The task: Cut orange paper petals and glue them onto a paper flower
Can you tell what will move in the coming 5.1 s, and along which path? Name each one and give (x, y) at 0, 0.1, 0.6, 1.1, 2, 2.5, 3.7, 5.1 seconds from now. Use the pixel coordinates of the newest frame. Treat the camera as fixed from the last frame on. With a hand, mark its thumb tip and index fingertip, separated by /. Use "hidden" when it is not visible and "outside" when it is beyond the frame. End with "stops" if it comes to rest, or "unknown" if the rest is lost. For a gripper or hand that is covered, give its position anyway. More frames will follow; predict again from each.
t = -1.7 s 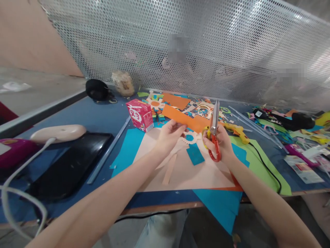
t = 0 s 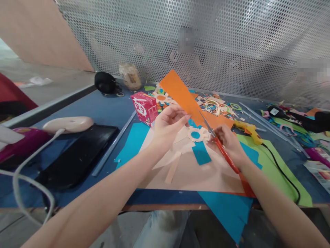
orange paper strip: (182, 96) (182, 97) (182, 98) (182, 99) (184, 101) (184, 102) (184, 102) (186, 105)
left hand: (190, 118)/(185, 111) (191, 118)/(185, 112) (190, 118)/(184, 111) (191, 118)/(184, 113) (190, 112)/(184, 113) (191, 115)/(184, 116) (191, 115)/(184, 115) (191, 116)/(185, 118)

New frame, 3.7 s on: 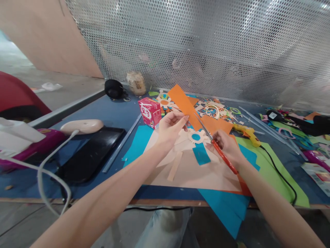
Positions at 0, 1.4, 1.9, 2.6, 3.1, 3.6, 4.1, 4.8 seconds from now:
orange paper strip: (185, 107) (188, 109) (188, 113) (190, 116) (190, 116) (192, 120) (194, 122) (198, 128)
left hand: (191, 118)/(185, 118) (192, 119)/(187, 121) (194, 119)/(188, 125) (197, 121)/(191, 126) (191, 115)/(190, 121) (192, 117)/(190, 125) (194, 120)/(190, 129) (200, 124)/(196, 132)
right hand: (203, 145)/(214, 142) (203, 144)/(215, 143) (203, 144)/(214, 143) (203, 144)/(214, 143) (202, 145)/(214, 144) (203, 145)/(214, 144) (203, 145)/(214, 144) (210, 148)/(215, 143)

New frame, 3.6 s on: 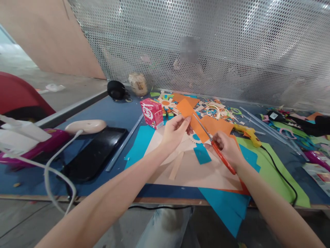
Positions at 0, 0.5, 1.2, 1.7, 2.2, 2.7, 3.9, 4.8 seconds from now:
scissors with red and yellow handles: (211, 138) (211, 139) (212, 139) (211, 139) (213, 141) (212, 140) (211, 139) (219, 131)
orange paper strip: (193, 120) (195, 123) (199, 128) (191, 130) (201, 134) (202, 135) (203, 139) (198, 135)
left hand: (193, 117)/(190, 126) (195, 120)/(191, 129) (201, 125)/(196, 132) (188, 114)/(191, 123) (194, 120)/(191, 125) (194, 122)/(192, 126) (198, 126)/(193, 130) (192, 122)/(190, 125)
right hand: (203, 145)/(215, 144) (204, 145)/(215, 144) (211, 148)/(215, 143) (207, 145)/(215, 144) (210, 149)/(213, 143) (211, 147)/(213, 143) (210, 146)/(213, 143) (207, 137)/(218, 131)

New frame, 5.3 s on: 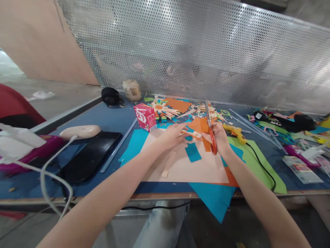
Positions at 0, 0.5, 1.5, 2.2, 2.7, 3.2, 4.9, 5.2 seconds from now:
scissors with red and yellow handles: (210, 128) (217, 125) (232, 118) (244, 119) (212, 131) (212, 127) (212, 128) (209, 129)
orange paper strip: (205, 135) (213, 127) (227, 118) (238, 119) (204, 132) (206, 130) (200, 134) (196, 134)
peach paper flower with blue center: (189, 138) (189, 138) (189, 138) (198, 100) (186, 125) (206, 172) (189, 149) (189, 149)
left hand: (188, 134)/(191, 127) (182, 135)/(182, 133) (202, 117)/(201, 113) (199, 98)/(195, 101) (186, 117)/(184, 117) (206, 167)/(212, 129) (194, 135)/(193, 124) (193, 129)/(193, 130)
right hand: (200, 134)/(210, 129) (208, 124)/(219, 124) (224, 119)/(233, 120) (234, 117)/(243, 120) (210, 135)/(213, 131) (206, 134)/(212, 129) (202, 138)/(209, 130) (201, 138)/(207, 130)

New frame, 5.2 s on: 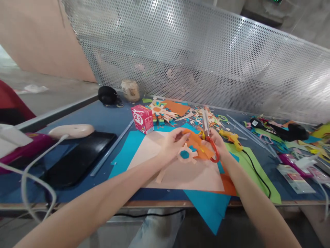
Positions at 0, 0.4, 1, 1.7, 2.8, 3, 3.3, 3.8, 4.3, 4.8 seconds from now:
scissors with red and yellow handles: (207, 134) (214, 131) (207, 137) (210, 136) (213, 133) stops
orange paper strip: (194, 139) (192, 139) (190, 140) (195, 141) (198, 141) (198, 141) (199, 143) stops
left hand: (191, 134)/(191, 135) (188, 132)/(184, 131) (195, 143)/(189, 138) (195, 137)/(195, 137) (197, 142)/(194, 146) (197, 142)/(193, 148) (197, 145)/(195, 149) (199, 149)/(196, 151) (200, 149)/(196, 152) (201, 153)/(198, 154)
right hand: (199, 144)/(205, 136) (203, 139)/(209, 133) (196, 147)/(205, 136) (198, 143)/(207, 134) (200, 139)/(211, 133) stops

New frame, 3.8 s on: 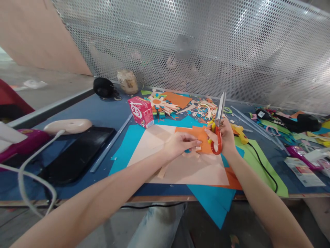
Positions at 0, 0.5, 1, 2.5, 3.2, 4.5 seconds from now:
scissors with red and yellow handles: (217, 125) (218, 123) (217, 125) (218, 124) (218, 126) (211, 131)
orange paper strip: (203, 137) (202, 137) (203, 138) (202, 138) (204, 143) (200, 151)
left hand: (201, 142)/(199, 144) (203, 142)/(199, 145) (204, 147)/(200, 147) (205, 146)/(199, 149) (204, 151)/(194, 154) (204, 141)/(198, 149)
right hand: (202, 130)/(215, 126) (203, 130)/(216, 125) (203, 130)/(216, 125) (203, 132)/(214, 126) (203, 135)/(213, 128) (197, 142)/(206, 133)

